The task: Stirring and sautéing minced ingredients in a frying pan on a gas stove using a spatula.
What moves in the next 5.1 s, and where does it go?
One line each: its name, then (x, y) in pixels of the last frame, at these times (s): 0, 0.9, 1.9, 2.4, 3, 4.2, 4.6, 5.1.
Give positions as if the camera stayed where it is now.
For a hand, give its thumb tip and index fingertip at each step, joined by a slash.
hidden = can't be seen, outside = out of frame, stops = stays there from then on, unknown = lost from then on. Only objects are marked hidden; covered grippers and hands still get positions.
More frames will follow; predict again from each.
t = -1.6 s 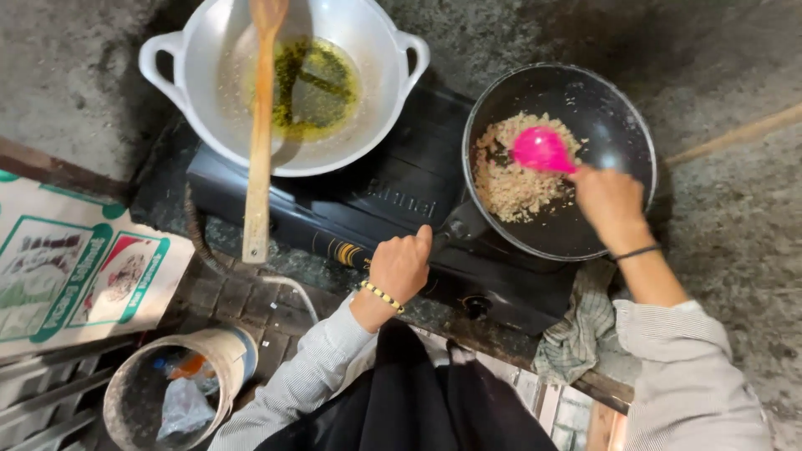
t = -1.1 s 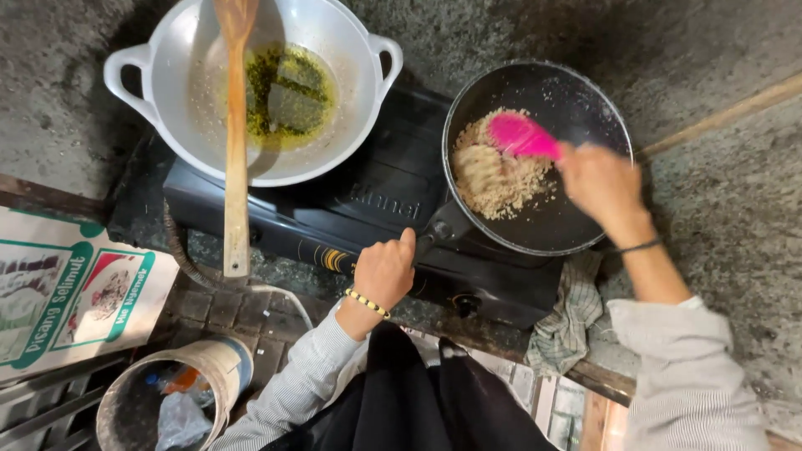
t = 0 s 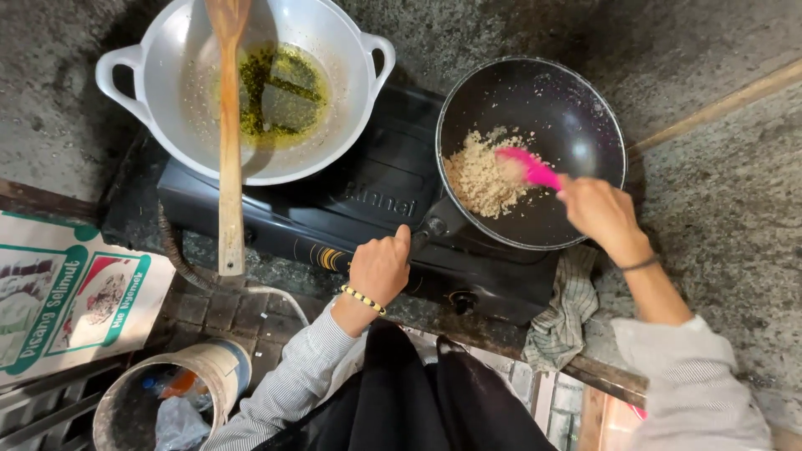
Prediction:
pink plastic spatula: (531, 169) (519, 177) (561, 129) (557, 114) (532, 143) (542, 146) (550, 142) (513, 152)
beige minced food: (489, 175) (481, 169) (496, 140) (489, 153) (489, 163) (505, 152) stops
right hand: (559, 194)/(562, 200) (546, 194)/(545, 210) (582, 149)/(592, 166) (579, 143)/(586, 128) (563, 165)/(566, 170) (568, 156)/(569, 165) (573, 159)/(574, 167) (536, 173)/(540, 181)

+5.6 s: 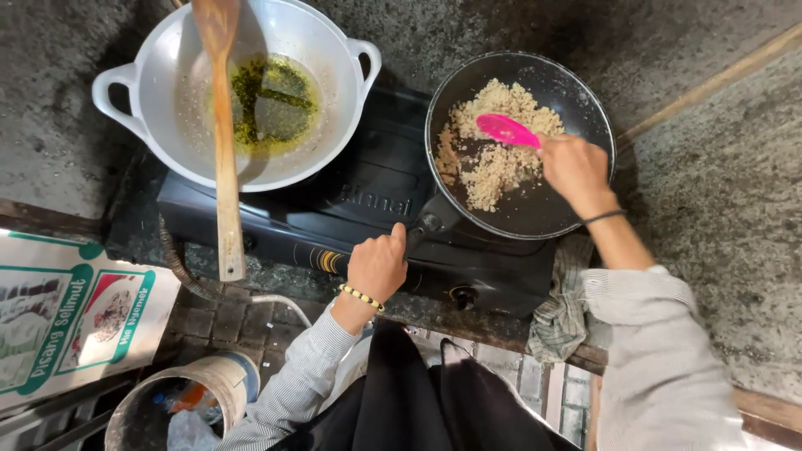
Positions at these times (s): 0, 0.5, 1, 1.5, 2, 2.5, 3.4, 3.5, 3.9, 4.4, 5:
pink plastic spatula: (511, 132) (511, 172) (529, 186) (550, 143) (538, 195) (534, 186) (538, 166) (503, 185) (489, 183) (520, 166) (535, 170)
beige minced food: (497, 143) (506, 131) (505, 132) (500, 128) (508, 129) stops
left hand: (400, 266)/(394, 230) (395, 253)/(396, 247) (399, 256)/(396, 248) (399, 265)/(394, 231) stops
right hand: (538, 153)/(536, 154) (552, 178)/(549, 182) (565, 190)/(559, 187) (576, 158)/(579, 160) (579, 203)/(588, 211) (548, 208)/(562, 223) (556, 181)/(567, 198) (517, 208)/(531, 223) (511, 206)/(531, 219) (535, 184)/(547, 204) (552, 186)/(566, 207)

